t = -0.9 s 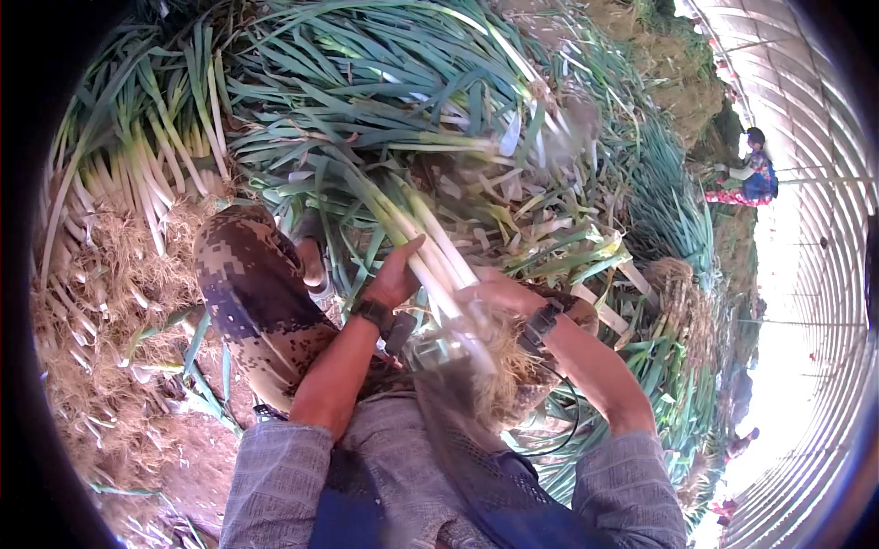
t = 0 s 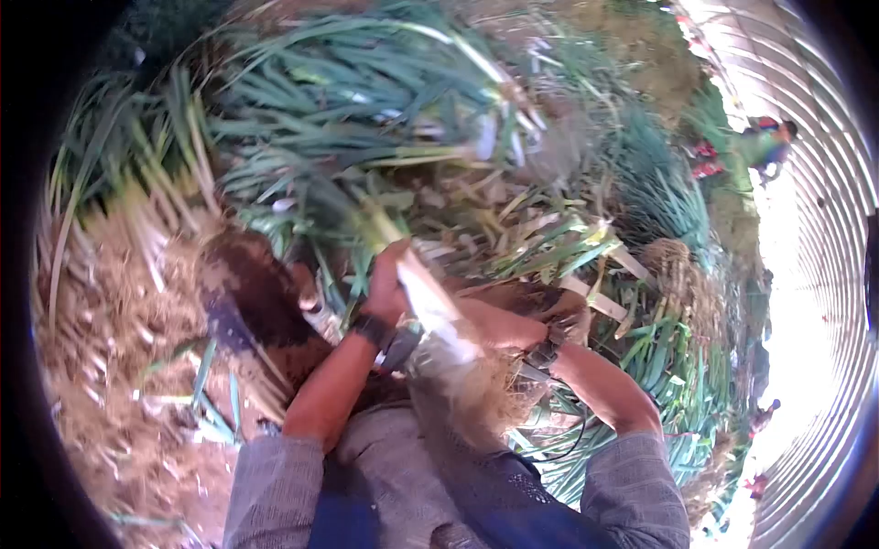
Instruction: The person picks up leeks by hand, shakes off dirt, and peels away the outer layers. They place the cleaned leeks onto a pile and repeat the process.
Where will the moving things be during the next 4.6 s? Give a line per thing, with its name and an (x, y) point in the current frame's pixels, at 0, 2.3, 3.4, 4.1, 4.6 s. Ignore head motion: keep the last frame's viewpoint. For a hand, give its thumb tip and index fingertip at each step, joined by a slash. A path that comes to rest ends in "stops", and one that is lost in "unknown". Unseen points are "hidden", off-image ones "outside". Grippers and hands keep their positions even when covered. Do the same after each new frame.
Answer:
bunch of leeks: (391, 247) (326, 111) (310, 137) (309, 159) (336, 174)
left hand: (402, 237)/(412, 244) (327, 99)/(319, 80) (331, 145)/(329, 153) (336, 163)/(324, 176) (352, 157)/(354, 171)
right hand: (445, 328)/(432, 311) (373, 249)/(369, 273) (406, 294)/(421, 286) (404, 229)/(393, 226) (372, 217)/(367, 198)

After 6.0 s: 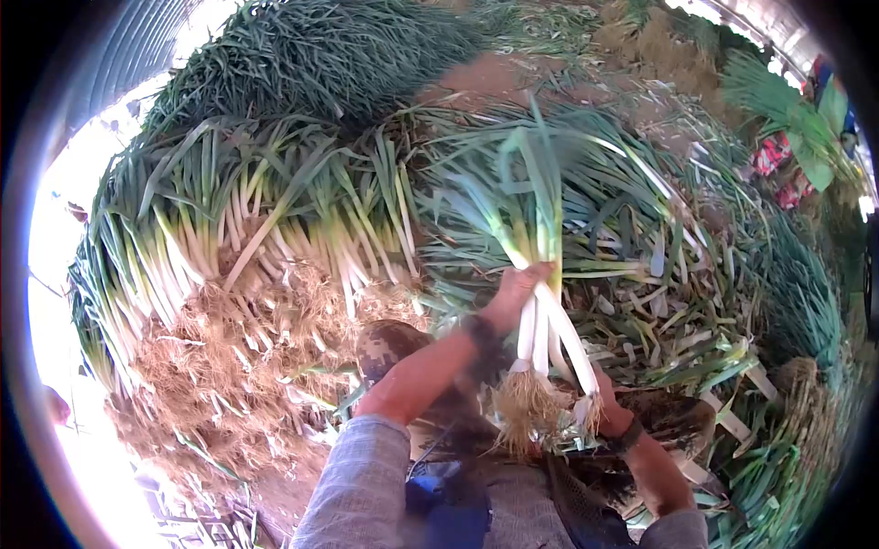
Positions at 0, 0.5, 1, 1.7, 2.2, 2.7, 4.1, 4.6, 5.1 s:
bunch of leeks: (537, 261) (558, 274) (579, 305) (605, 308) (124, 235) (128, 273) hidden hidden hidden
bunch of leeks: (587, 266) (587, 266) (587, 266) (587, 266) (587, 266) (587, 266) (587, 266) (576, 270) (580, 303)
left hand: (551, 259)/(550, 264) (575, 289)/(576, 293) (586, 337)/(588, 328) (560, 431)/(545, 384) (134, 257)/(142, 246) (173, 330)/(146, 324) (571, 234)/(573, 245) (584, 247)/(586, 252) (596, 245)/(600, 244)
right hand: (563, 389)/(559, 366) (549, 379)/(544, 361) (611, 310)/(590, 301) (598, 325)/(594, 299) (307, 344)/(269, 248) (520, 348)/(517, 328) (621, 274)/(620, 257) (629, 273)/(627, 253) (622, 306)/(621, 297)

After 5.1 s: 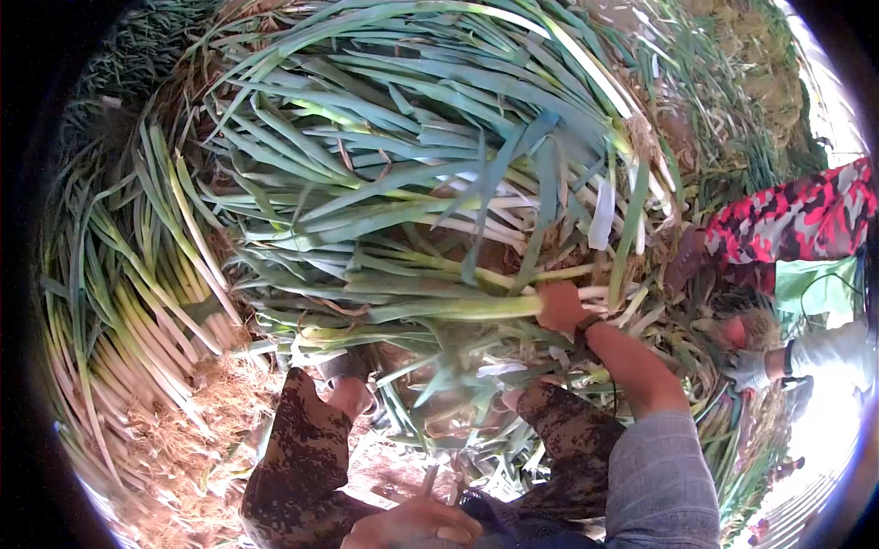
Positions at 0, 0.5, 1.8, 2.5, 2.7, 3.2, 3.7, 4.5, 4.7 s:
bunch of leeks: (474, 305) (433, 246) (564, 427) hidden (451, 467) (390, 408) (397, 421) (390, 423) (409, 444)
left hand: outside/(464, 532) (475, 542)/(484, 520) outside/(483, 543) unknown
right hand: (540, 300)/(539, 284) (498, 246)/(498, 222) (732, 387)/(731, 363) unknown

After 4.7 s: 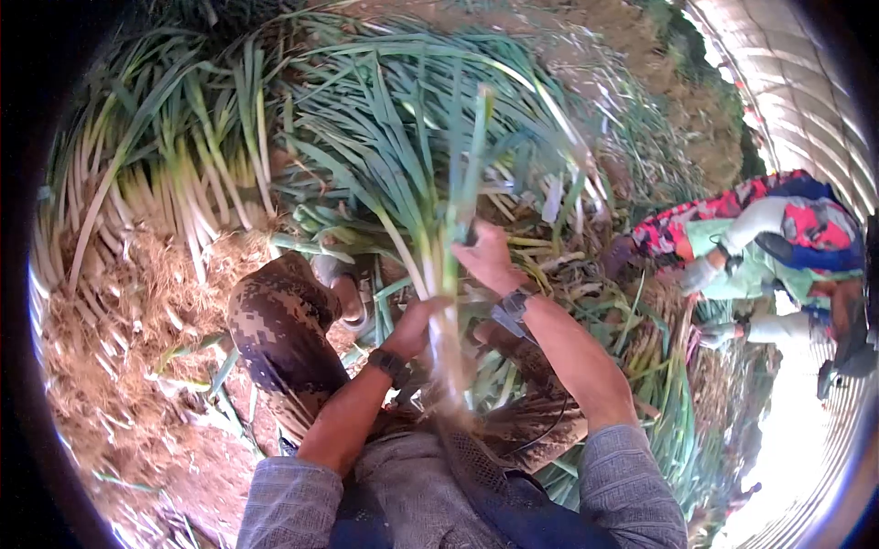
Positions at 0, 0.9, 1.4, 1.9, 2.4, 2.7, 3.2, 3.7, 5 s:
bunch of leeks: (433, 268) (434, 260) (454, 251) (464, 253) (439, 230) (444, 228) (452, 231) (435, 262) (410, 291)
left hand: (450, 297)/(457, 293) (446, 253)/(452, 261) (462, 241)/(466, 245) (479, 247)/(472, 245) (460, 232)/(456, 230) (461, 224)/(461, 226) (458, 225)/(463, 221) (458, 269)/(456, 267) (416, 307)/(425, 308)
right hand: (457, 234)/(461, 221) (519, 318)/(502, 308) (467, 383)/(461, 363) (507, 348)/(512, 313) (519, 457)/(512, 439) (521, 336)/(527, 299) (510, 353)/(515, 321) (499, 443)/(502, 437) (439, 330)/(437, 314)

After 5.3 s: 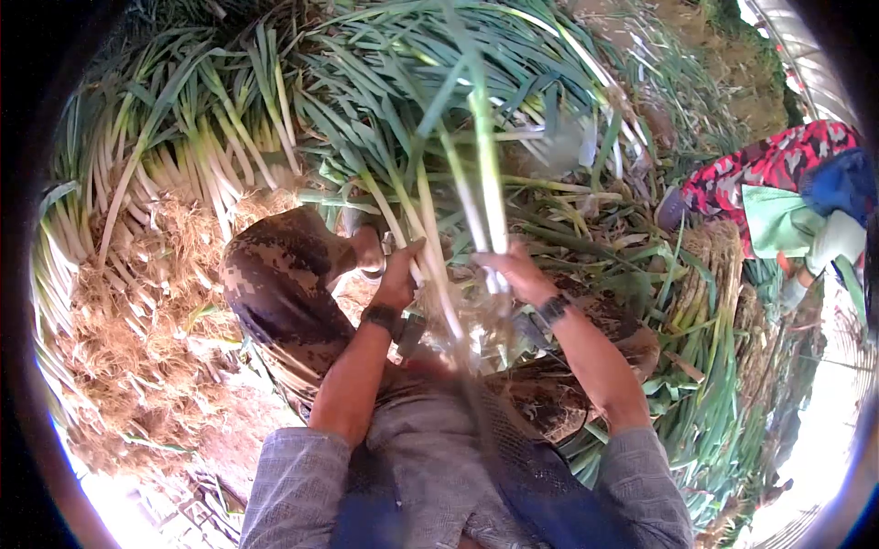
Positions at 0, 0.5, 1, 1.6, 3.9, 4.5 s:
bunch of leeks: (446, 226) (432, 221) (425, 227) (439, 231) (424, 172) (414, 155)
left hand: (425, 236)/(440, 239) (434, 239)/(440, 237) (431, 239)/(432, 237) (433, 262)/(435, 264) (449, 173)/(448, 174) (447, 152)/(439, 168)
right hand: (475, 255)/(476, 252) (452, 261)/(452, 252) (450, 290)/(450, 268) (456, 266)/(463, 252) (477, 417)/(490, 409) (494, 380)/(487, 362)

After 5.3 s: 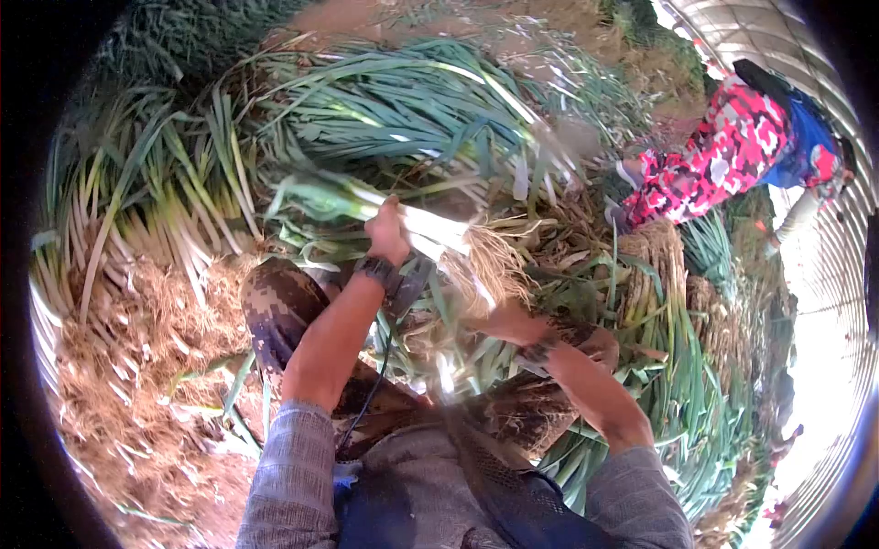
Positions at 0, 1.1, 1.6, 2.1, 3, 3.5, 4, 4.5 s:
bunch of leeks: (385, 213) (408, 203) (247, 70) (207, 196) (247, 185) (259, 168) (245, 171) (245, 171)
small bunch of leeks: hidden hidden (441, 226) (441, 226) (427, 199) (501, 111) (680, 147) (655, 120)
left hand: (395, 190)/(396, 202) (430, 209)/(414, 211) (270, 69)/(249, 76) (228, 219)/(204, 215) (263, 208)/(235, 203) (272, 210)/(260, 208) (259, 338)/(263, 341) (258, 333)/(262, 332)
right hand: (462, 311)/(470, 308) (493, 403)/(493, 395) (463, 331)/(466, 330) (443, 272)/(443, 252) (439, 203)/(438, 190) (510, 130)/(515, 121) (666, 128)/(664, 125) (635, 109)/(626, 107)

